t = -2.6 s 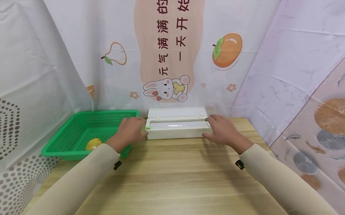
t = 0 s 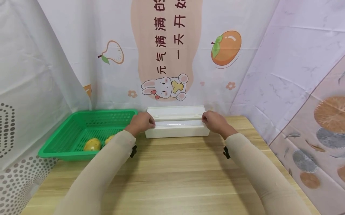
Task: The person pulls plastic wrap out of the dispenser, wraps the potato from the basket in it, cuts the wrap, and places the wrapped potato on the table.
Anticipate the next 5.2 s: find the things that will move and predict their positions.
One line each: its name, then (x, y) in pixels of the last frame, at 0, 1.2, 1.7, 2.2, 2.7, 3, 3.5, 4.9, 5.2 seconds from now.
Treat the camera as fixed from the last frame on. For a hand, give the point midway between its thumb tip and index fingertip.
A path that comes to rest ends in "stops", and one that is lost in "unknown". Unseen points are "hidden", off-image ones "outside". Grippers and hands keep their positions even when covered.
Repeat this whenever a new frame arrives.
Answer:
clear plastic wrap sheet: (177, 124) (178, 122) (178, 122) (178, 120) (178, 120) (179, 119) (178, 118) stops
left hand: (152, 127) (152, 122) (151, 122) (151, 118) (149, 116) (149, 115) (148, 113) (145, 108) (144, 108)
right hand: (202, 122) (201, 118) (202, 119) (204, 116) (206, 114) (207, 113) (209, 111) (214, 106) (215, 105)

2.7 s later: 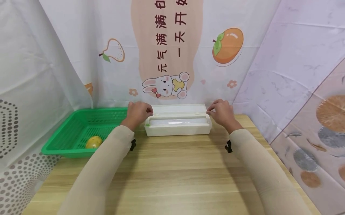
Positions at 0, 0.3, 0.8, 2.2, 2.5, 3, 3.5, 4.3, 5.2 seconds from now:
left hand: (150, 115) (150, 114) (149, 112) (146, 107) (145, 107) (143, 105) (142, 104) (140, 105) (138, 110)
right hand: (207, 113) (208, 112) (210, 110) (215, 105) (215, 104) (217, 103) (220, 102) (225, 104) (232, 109)

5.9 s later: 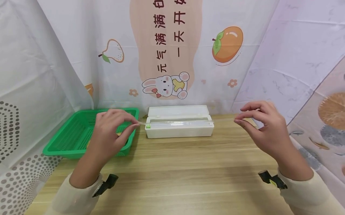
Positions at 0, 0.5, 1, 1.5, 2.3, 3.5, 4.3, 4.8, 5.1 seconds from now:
clear plastic wrap sheet: (183, 124) (184, 132) (184, 145) (184, 154) (182, 158) stops
left hand: (136, 127) (137, 144) (138, 166) (143, 187) (147, 194) (149, 187) (147, 184) (134, 154) (124, 138)
right hand: (238, 122) (239, 139) (239, 161) (231, 182) (221, 188) (212, 163) (208, 157) stops

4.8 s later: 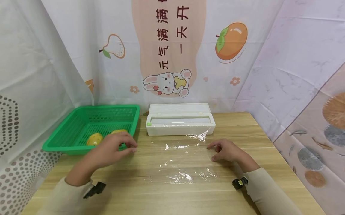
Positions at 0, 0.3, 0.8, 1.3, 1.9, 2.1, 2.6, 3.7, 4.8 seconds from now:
yellow potato: (119, 134) (119, 134) (119, 134) (119, 134) (119, 136) (119, 136) (119, 136) (119, 132) (124, 115)
left hand: (134, 151) (125, 135) (120, 130) (117, 128) (117, 134) (117, 135) (117, 135) (117, 130) (119, 114)

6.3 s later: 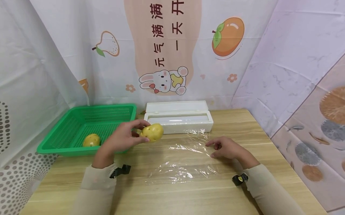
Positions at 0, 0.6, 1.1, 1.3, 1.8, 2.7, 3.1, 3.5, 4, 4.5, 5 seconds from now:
yellow potato: (151, 133) (169, 145) (179, 157) (181, 159) (184, 159) stops
left hand: (148, 135) (166, 147) (178, 156) (180, 158) (182, 157) (180, 154) (165, 167) (154, 185) (150, 190) (150, 188) (150, 179)
right hand: (209, 152) (209, 152) (209, 152) (209, 152) (209, 152) (209, 152) (211, 151) (214, 150) (215, 179) (215, 180) (215, 174)

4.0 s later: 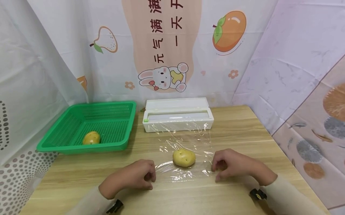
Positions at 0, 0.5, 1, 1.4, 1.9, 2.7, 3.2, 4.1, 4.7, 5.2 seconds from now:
clear plastic wrap sheet: (182, 152) (181, 151) (181, 149) (181, 147) (181, 146) (181, 146) stops
left hand: (150, 188) (150, 186) (149, 177) (150, 172) (152, 167) (155, 158) (155, 157) (179, 162) (178, 160) (178, 159)
right hand: (215, 177) (215, 178) (215, 172) (216, 166) (214, 163) (210, 159) (210, 157) (190, 162) stops

